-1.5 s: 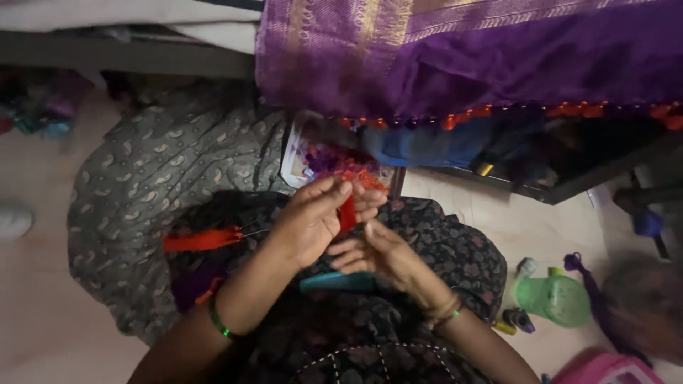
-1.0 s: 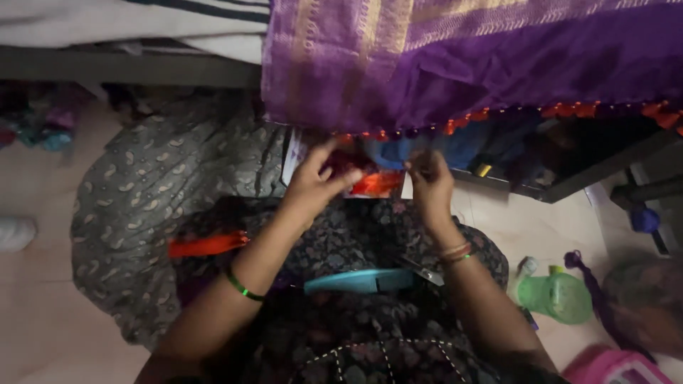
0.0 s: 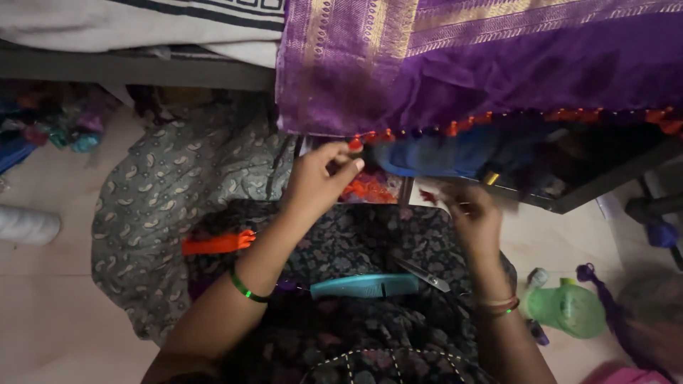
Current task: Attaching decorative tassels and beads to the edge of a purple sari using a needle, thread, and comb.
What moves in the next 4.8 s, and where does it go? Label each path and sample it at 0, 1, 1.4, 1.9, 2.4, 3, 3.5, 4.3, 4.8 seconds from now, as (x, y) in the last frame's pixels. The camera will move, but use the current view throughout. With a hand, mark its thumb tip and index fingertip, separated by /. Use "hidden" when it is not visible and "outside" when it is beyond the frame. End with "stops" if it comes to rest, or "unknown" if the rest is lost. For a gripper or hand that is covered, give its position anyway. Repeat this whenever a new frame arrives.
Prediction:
orange thread bundle with needle: (430, 196) (459, 240) (467, 231) (478, 218) hidden hidden (422, 213) (283, 241) (221, 254)
left hand: (362, 168)/(360, 157) (355, 153)/(351, 134) (404, 251)/(406, 229) (355, 203)/(347, 203) (401, 243)/(408, 222) (381, 244)/(382, 239) (356, 206)/(349, 184) (368, 229)/(363, 189) (173, 266)/(168, 257)
right hand: (446, 197)/(453, 193) (482, 209)/(485, 212) (408, 235)/(410, 228) (512, 187)/(511, 187) (397, 227)/(397, 220) (397, 224)/(398, 219) (463, 182)/(462, 182) (364, 203)/(367, 200) (278, 237)/(278, 235)

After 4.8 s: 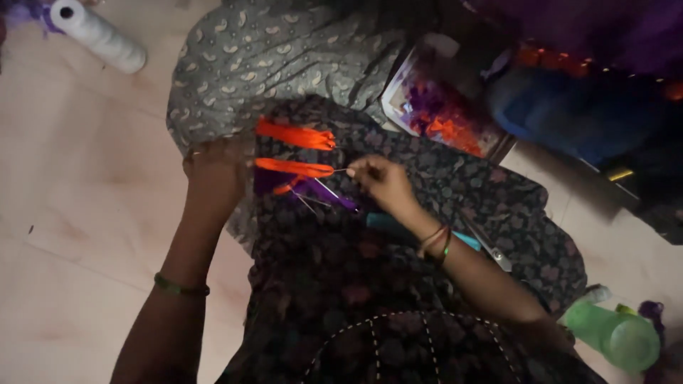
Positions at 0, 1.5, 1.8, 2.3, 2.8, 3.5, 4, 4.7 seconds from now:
teal comb: (411, 229) (501, 242) (489, 264) (580, 304) (564, 277) (604, 287) (551, 281) (509, 270)
orange thread bundle with needle: (296, 167) (307, 189) stops
purple thread bundle with needle: (326, 196) (295, 152) (418, 199) (571, 257) (592, 291) (536, 276) (518, 269) hidden
left hand: (247, 163)/(245, 152) (258, 128)/(257, 118) (347, 98)/(359, 88) (577, 233)/(577, 243) (534, 256)/(537, 260) (509, 260)/(501, 263) (490, 247)/(484, 251) (537, 232)/(544, 223)
right hand: (354, 172)/(354, 170) (522, 272)/(528, 259) (507, 292)/(509, 281) (570, 318)/(565, 305) (582, 322)/(588, 318) (582, 323)/(593, 319) (581, 324)/(588, 312) (554, 250)/(556, 234)

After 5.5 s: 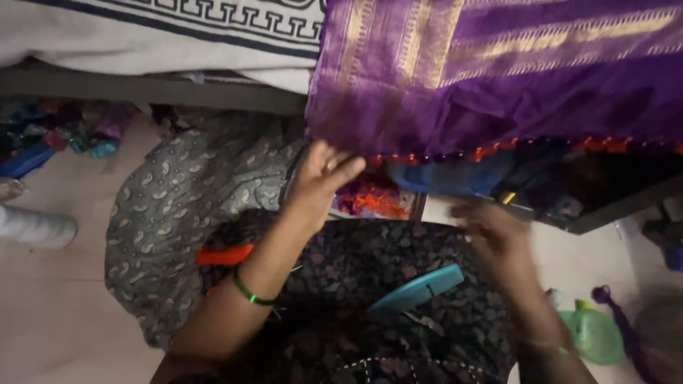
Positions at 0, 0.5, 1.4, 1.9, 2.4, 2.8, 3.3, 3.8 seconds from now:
purple thread bundle with needle: hidden hidden hidden (365, 234) (362, 224) (369, 207) (361, 215) (452, 147)
purple sari with gold border: (480, 77) (464, 106) (450, 104) (449, 102) (452, 104) (455, 102) (450, 99) (440, 101)
left hand: (356, 172)/(347, 162) (379, 198)/(383, 197) (373, 195)/(379, 206) (374, 196)/(381, 202) (374, 183)/(384, 200) (371, 186)/(381, 199) (368, 172)/(381, 183) (364, 172)/(368, 193)
right hand: (468, 225)/(461, 213) (391, 202)/(384, 203) (385, 210)/(378, 209) (402, 213)/(413, 202) (385, 191)/(392, 189) (412, 173)/(427, 173) (434, 148)/(445, 147) (611, 130)/(603, 129)

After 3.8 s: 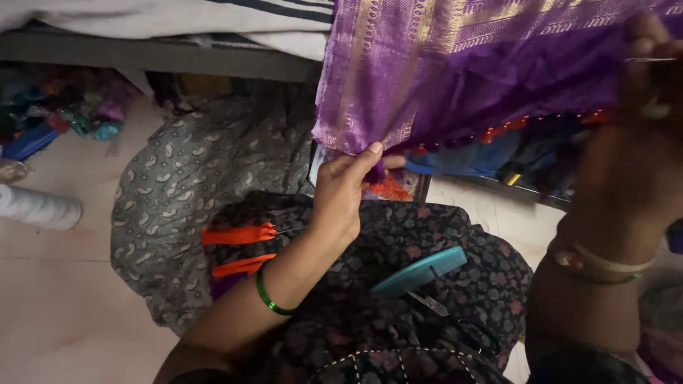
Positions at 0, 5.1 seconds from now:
purple thread bundle with needle: (470, 121) (385, 153)
purple sari with gold border: (470, 66) (533, 40)
left hand: (377, 147)/(380, 169) (418, 4)/outside
right hand: (640, 103)/(631, 102) outside

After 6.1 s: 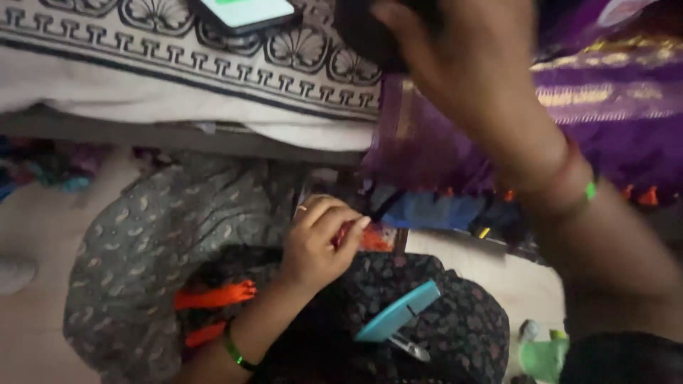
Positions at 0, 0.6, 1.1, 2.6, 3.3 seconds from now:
teal comb: (398, 311) (398, 311) (398, 311) (464, 241) (452, 269)
purple thread bundle with needle: (386, 206) (392, 218) (406, 211) (405, 215) (397, 227)
purple sari with gold border: (566, 128) (514, 116) (508, 120) (514, 116) (507, 122)
round black weight: (376, 32) (396, 40) (396, 40) (396, 40) hidden
left hand: (365, 218)/(355, 216) (413, 187)/(412, 175) (402, 218)/(404, 216) (415, 192)/(418, 199) (416, 196)/(418, 207)
right hand: (397, 19)/(410, 0) (444, 283)/(444, 276) (426, 196)/(409, 212) (468, 253)/(445, 228) (451, 288)/(434, 282)

